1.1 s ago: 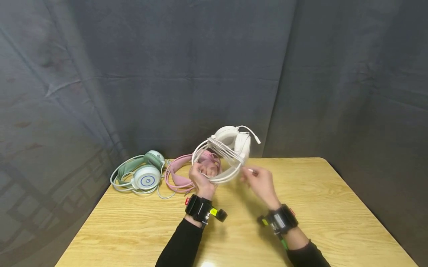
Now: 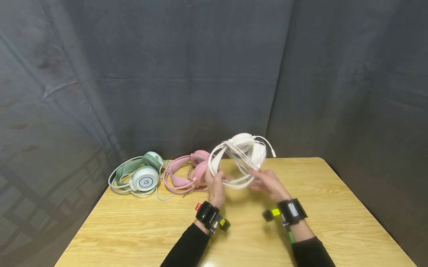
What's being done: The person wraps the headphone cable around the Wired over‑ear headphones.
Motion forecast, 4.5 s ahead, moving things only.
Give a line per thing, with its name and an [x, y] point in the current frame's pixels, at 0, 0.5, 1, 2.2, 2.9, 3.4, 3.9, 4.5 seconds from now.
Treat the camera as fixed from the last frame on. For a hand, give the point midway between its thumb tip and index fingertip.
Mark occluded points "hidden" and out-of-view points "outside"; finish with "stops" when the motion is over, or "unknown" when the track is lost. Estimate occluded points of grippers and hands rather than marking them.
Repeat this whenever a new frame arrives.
white over-ear headphones: [238, 158] [249, 161] [256, 160] [285, 161] [297, 168] [304, 169] stops
left hand: [223, 169] [235, 168] [242, 168] [276, 184] [279, 185] [283, 178] [283, 181] [285, 183]
right hand: [252, 174] [261, 177] [268, 175] [298, 179] [307, 185] [309, 187] [313, 186] [315, 186]

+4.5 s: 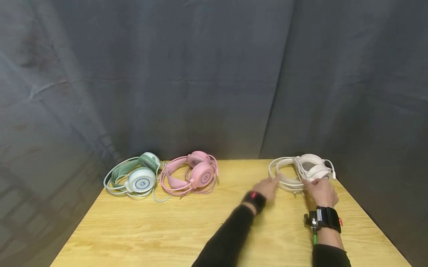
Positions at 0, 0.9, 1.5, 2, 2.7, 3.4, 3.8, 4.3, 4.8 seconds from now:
pink over-ear headphones: [190, 173] [190, 173] [190, 173] [191, 173] [200, 176] [206, 177] [216, 176] [222, 176] [228, 178]
left hand: [283, 185] [241, 194] [198, 179] [198, 181] [209, 177] [197, 178] [210, 186] [226, 192] [212, 173]
right hand: [312, 188] [273, 189] [265, 191] [251, 192] [219, 191] [217, 189] [231, 177] [243, 178] [250, 174]

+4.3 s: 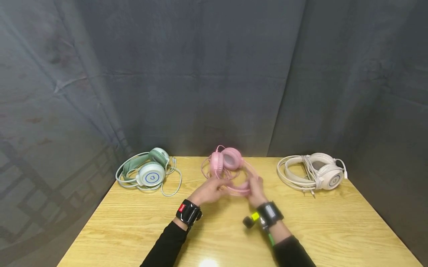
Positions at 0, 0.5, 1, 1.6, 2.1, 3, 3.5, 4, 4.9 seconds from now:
pink over-ear headphones: [230, 173] [236, 175] [239, 174] [244, 174] [246, 174] [248, 168] [251, 169] [254, 159] [254, 156]
left hand: [234, 189] [219, 170] [226, 174] [232, 177] [224, 170] [225, 163] [223, 157] [228, 158] [249, 176]
right hand: [251, 176] [258, 172] [263, 175] [269, 174] [274, 172] [279, 167] [283, 165] [283, 162] [279, 163]

